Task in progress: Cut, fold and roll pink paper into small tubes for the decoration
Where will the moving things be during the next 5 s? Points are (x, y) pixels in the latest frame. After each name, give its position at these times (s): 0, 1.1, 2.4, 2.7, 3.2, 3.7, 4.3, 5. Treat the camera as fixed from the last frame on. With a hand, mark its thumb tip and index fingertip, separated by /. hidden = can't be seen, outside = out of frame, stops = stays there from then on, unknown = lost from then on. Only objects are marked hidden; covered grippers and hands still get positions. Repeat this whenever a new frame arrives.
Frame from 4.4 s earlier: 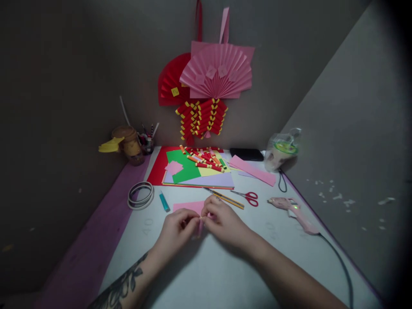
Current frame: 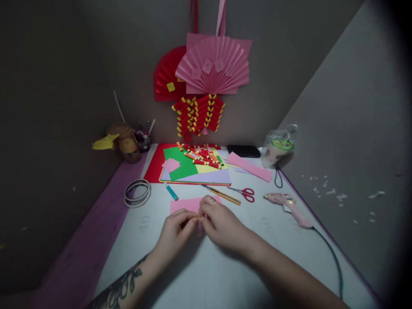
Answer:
left hand: (196, 218)/(201, 223) (195, 220)/(200, 222) (196, 223)/(201, 224) (195, 222)/(198, 226) (195, 223)/(201, 224) (194, 220)/(198, 223) (193, 222)/(196, 223) (171, 203)/(171, 207)

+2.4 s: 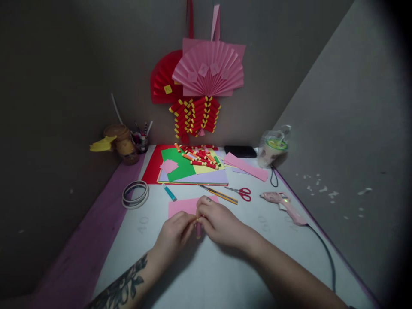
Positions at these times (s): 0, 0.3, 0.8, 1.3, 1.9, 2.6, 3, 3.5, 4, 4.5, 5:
small pink paper tube with yellow ends: (198, 227) (197, 225) (198, 226) (196, 226) (196, 224) (191, 226) (194, 231) (207, 219) (213, 210) (200, 200) (197, 202)
left hand: (194, 222)/(199, 223) (193, 222)/(196, 226) (193, 222)/(199, 223) (192, 220)/(196, 223) (191, 222)/(194, 222) (169, 203)/(170, 207) (170, 202)/(173, 213) unknown
right hand: (203, 220)/(201, 226) (201, 220)/(197, 225) (203, 218)/(199, 223) (201, 220)/(196, 223) (199, 219)/(195, 221) (199, 215)/(198, 220) (199, 216)/(201, 219) (209, 205)/(213, 208) (217, 193)/(220, 200) (210, 188)/(209, 195) (203, 201)/(203, 198)

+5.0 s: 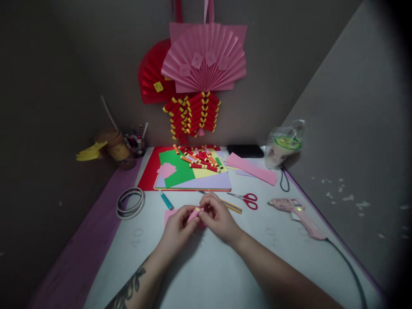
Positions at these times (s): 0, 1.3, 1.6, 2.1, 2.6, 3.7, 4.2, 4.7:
small pink paper tube with yellow ends: (194, 215) (195, 214) (195, 212) (191, 210) (196, 206) (184, 179) (172, 204) (172, 204)
left hand: (199, 216)/(201, 210) (201, 217)/(204, 209) (199, 215)/(202, 210) (192, 214)/(189, 197) (188, 210)/(187, 206) (153, 206)/(156, 199) (165, 207)/(167, 194) (166, 208)/(169, 197)
right hand: (201, 213)/(201, 210) (202, 208)/(200, 213) (203, 205)/(198, 210) (200, 212)/(201, 213) (202, 208)/(204, 203) (189, 176)/(188, 174) unknown

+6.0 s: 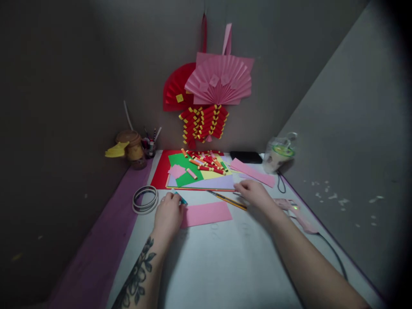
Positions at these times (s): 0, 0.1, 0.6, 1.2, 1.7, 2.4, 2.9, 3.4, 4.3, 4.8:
yellow utility knife: (229, 201) (227, 199) (230, 198) (244, 206) (241, 204) (245, 209) (242, 210) (242, 215) stops
small teal lighter: (182, 199) (183, 198) (188, 192) (181, 192) stops
left hand: (182, 204)/(181, 201) (182, 205)/(182, 205) (187, 203)/(192, 199) (204, 218)/(204, 202) (208, 219)/(208, 203) (208, 219)/(207, 199) (210, 219)/(207, 199) (209, 219)/(210, 202) (208, 214)/(211, 202) (208, 214)/(211, 203)
right hand: (234, 187)/(237, 193) (237, 197)/(237, 199) (239, 202)/(234, 198) (256, 209)/(247, 207) (237, 207)/(234, 207) (250, 210)/(244, 207) (247, 210)/(240, 207) (244, 214)/(236, 211) (241, 216)/(233, 212) (245, 218)/(236, 214)

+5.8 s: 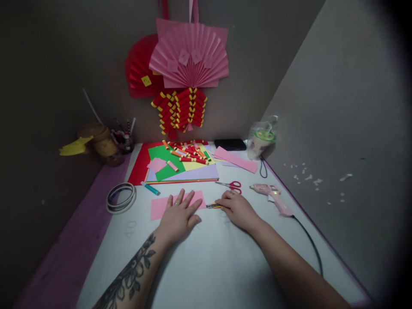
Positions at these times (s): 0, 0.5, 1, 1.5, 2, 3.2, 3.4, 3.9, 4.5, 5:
rectangular pink paper strip: (179, 203) (181, 204) (183, 204) (184, 213) stops
yellow utility knife: (223, 206) (223, 207) (223, 208) (222, 203) (222, 203) (219, 208) (219, 209) (215, 212) (213, 214) (211, 216)
right hand: (221, 206)/(214, 203) (222, 208)/(214, 205) (223, 208)/(214, 205) (221, 203)/(213, 200) (221, 203)/(213, 200) (219, 206)/(211, 205) (218, 207)/(211, 206) (214, 209)/(207, 209) (213, 213)/(205, 211) (210, 217)/(203, 215)

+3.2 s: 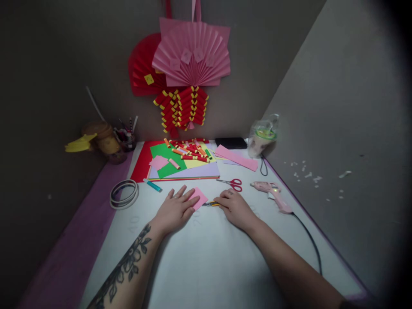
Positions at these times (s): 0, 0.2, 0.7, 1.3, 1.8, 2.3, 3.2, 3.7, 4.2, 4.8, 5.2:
yellow utility knife: (220, 204) (220, 205) (216, 208) (214, 210) (212, 212) (210, 215) (202, 222) (200, 224) (191, 232) (211, 197) (231, 201)
right hand: (220, 203)/(212, 202) (219, 204)/(212, 203) (216, 205)/(208, 205) (214, 209)/(207, 207) (211, 213)/(204, 211) (210, 214)/(203, 213) (203, 222)/(195, 221) (201, 224)/(193, 223) (194, 231)/(185, 231) (214, 201)/(207, 194) (211, 202)/(208, 186)

